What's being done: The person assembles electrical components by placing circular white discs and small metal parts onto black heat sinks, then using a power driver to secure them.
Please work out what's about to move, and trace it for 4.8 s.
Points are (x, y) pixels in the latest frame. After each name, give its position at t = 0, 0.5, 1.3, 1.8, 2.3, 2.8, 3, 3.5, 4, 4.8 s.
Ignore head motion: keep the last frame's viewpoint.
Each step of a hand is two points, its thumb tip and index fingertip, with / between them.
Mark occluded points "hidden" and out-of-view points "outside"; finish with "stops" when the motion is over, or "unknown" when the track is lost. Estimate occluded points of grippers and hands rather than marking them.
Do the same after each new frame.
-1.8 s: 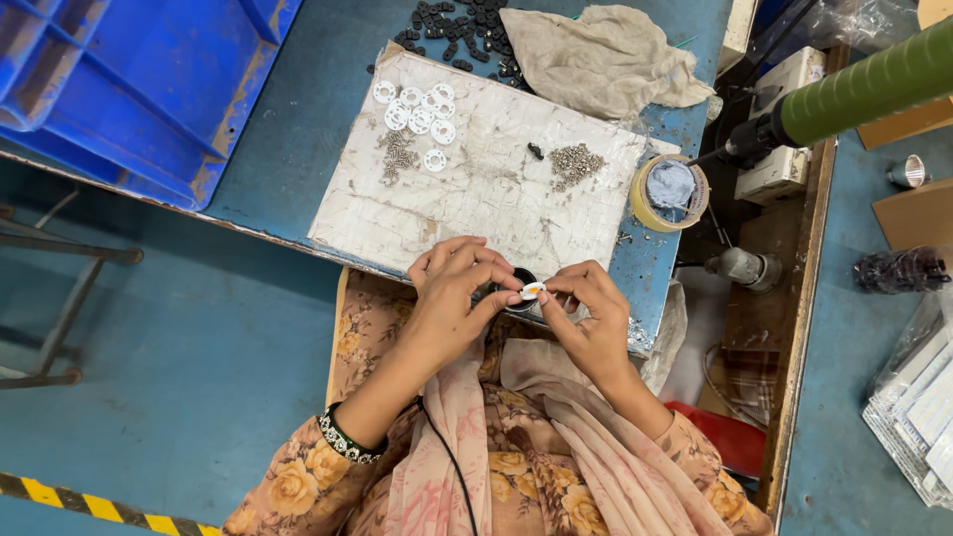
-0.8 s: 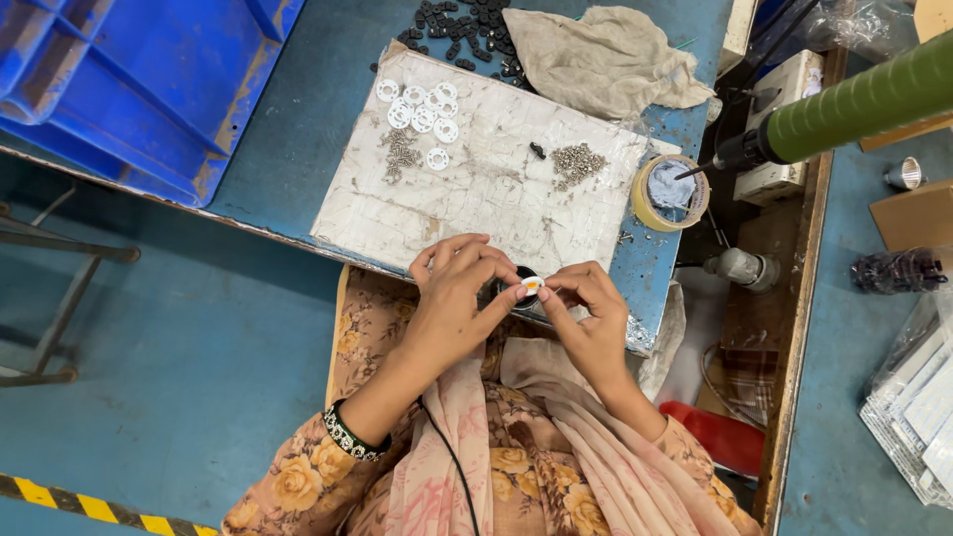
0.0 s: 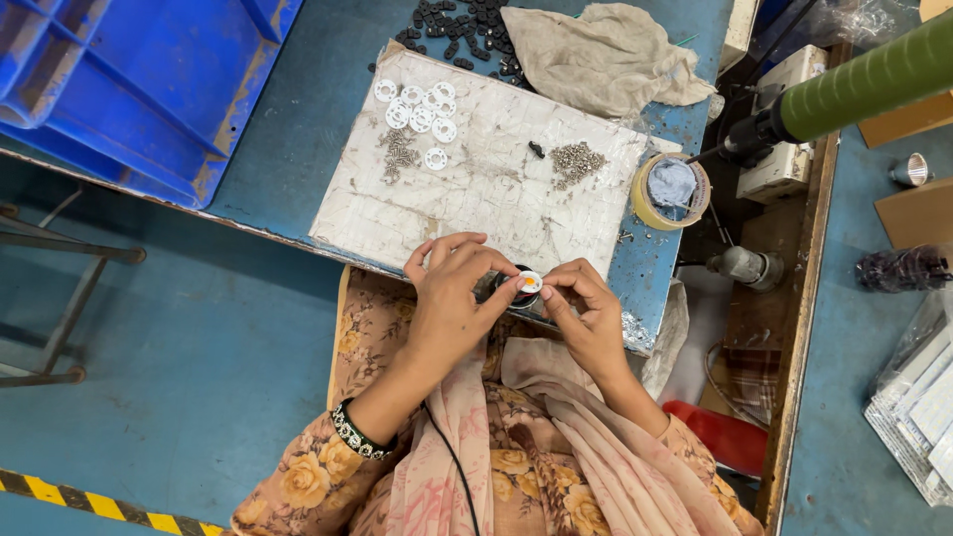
white disc with yellow LED chip: (529, 281) (530, 282) (530, 288) (531, 289) (529, 297) (529, 309) (532, 304) (530, 300) (530, 300) (535, 294)
left hand: (519, 284)/(510, 277) (521, 287)/(510, 280) (521, 296)/(514, 286) (521, 300)/(516, 291) (515, 303)/(517, 293) (521, 308)/(520, 275) (521, 293)/(525, 240) (544, 79)/(541, 80) (547, 83)/(548, 75) (531, 183)/(537, 159)
right hand: (544, 290)/(540, 286) (539, 293)/(542, 287) (539, 295)/(540, 287) (542, 293)/(540, 291) (540, 303)/(548, 293) (539, 310)/(547, 303) (542, 306)/(556, 298) (539, 303)/(550, 293) (539, 302)/(549, 291) (546, 297)/(553, 291)

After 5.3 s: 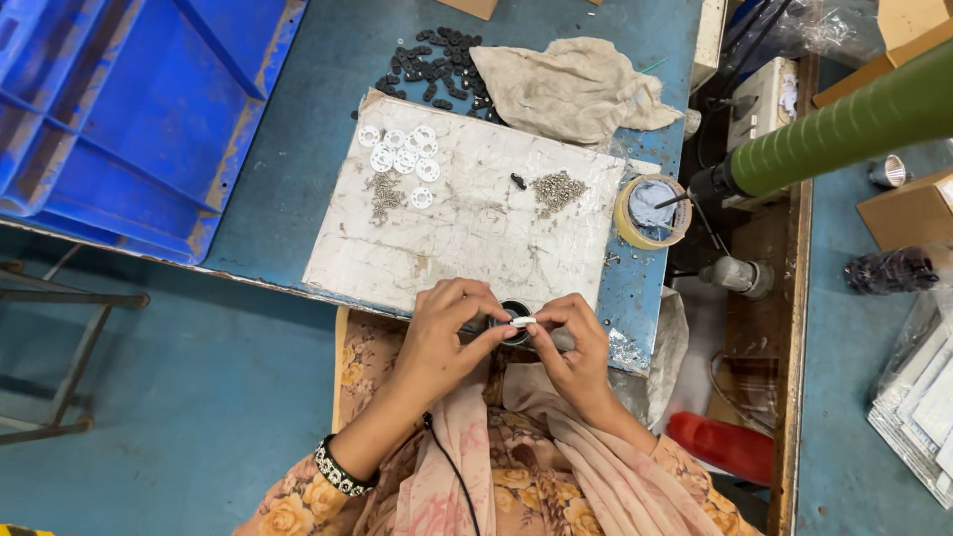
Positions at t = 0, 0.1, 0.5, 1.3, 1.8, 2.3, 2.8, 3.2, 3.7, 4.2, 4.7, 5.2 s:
left hand: (510, 335)/(500, 320) (509, 334)/(499, 318) (507, 326)/(499, 319) (505, 328)/(498, 323) (507, 330)/(494, 327) (503, 334)/(493, 327) (503, 328)/(490, 325) (503, 323)/(487, 297) (492, 315)/(491, 309) (488, 316)/(485, 314) (496, 359)/(497, 326) (483, 332)/(495, 325)
right hand: (530, 324)/(537, 317) (531, 324)/(535, 317) (530, 324)/(526, 323) (527, 325)/(526, 322) (505, 352)/(533, 321) (507, 348)/(524, 317) (508, 347)/(529, 316) (509, 346)/(521, 318) (510, 342)/(516, 311) (505, 345)/(516, 312) (504, 343)/(512, 312) (510, 345)/(525, 309)

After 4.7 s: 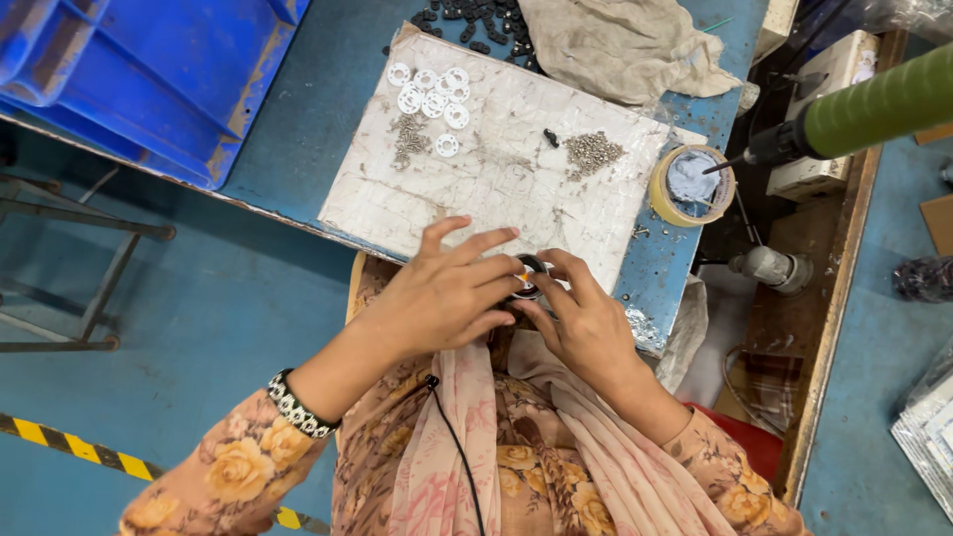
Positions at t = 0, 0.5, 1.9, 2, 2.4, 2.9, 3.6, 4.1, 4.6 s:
left hand: (510, 320)/(515, 286) (499, 291)/(513, 285) (496, 299)/(527, 282) (496, 299)/(523, 285) (491, 296)/(522, 277) (489, 301)/(522, 278) (493, 303)/(529, 275) (571, 125)/(571, 86) (586, 88)/(574, 79)
right hand: (519, 305)/(532, 274) (525, 308)/(546, 273) (526, 308)/(563, 267) (526, 308)/(565, 266) (542, 313)/(568, 284) (523, 309)/(544, 260) (517, 310)/(534, 284) stops

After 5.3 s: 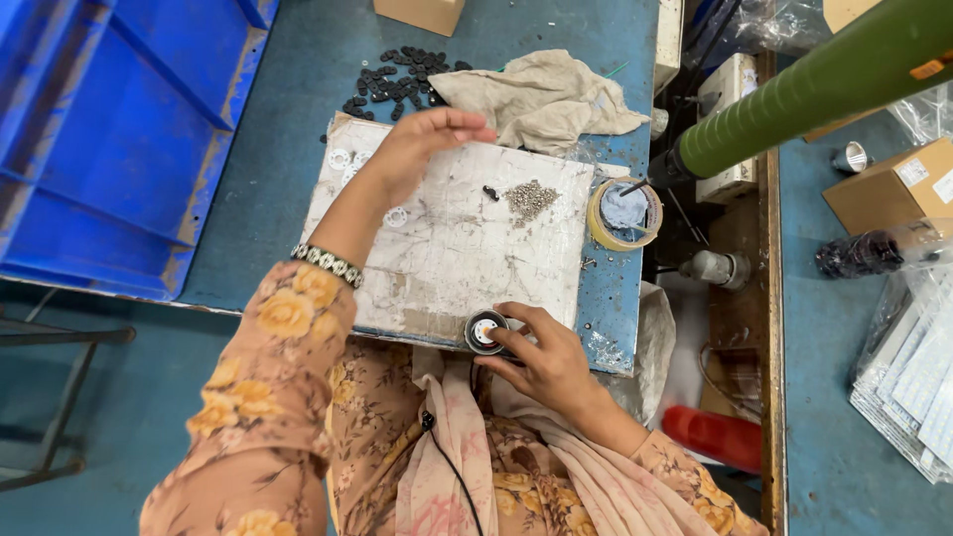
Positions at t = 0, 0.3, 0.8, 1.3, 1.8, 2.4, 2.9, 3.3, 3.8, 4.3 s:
left hand: (462, 140)/(480, 126) (469, 200)/(474, 211) (466, 376)/(476, 337) (457, 344)/(486, 335) (455, 351)/(479, 344) (456, 360)/(477, 345) (449, 354)/(479, 333) (450, 354)/(475, 335) (452, 352)/(480, 336) (447, 349)/(482, 332)
right hand: (480, 361)/(495, 334) (479, 358)/(493, 329) (480, 358)/(493, 329) (481, 360)/(502, 314) (486, 367)/(509, 313) (486, 361)/(508, 310) (561, 309)/(564, 298) (540, 258)/(544, 244) (522, 238)/(528, 230) (625, 227)/(629, 200)

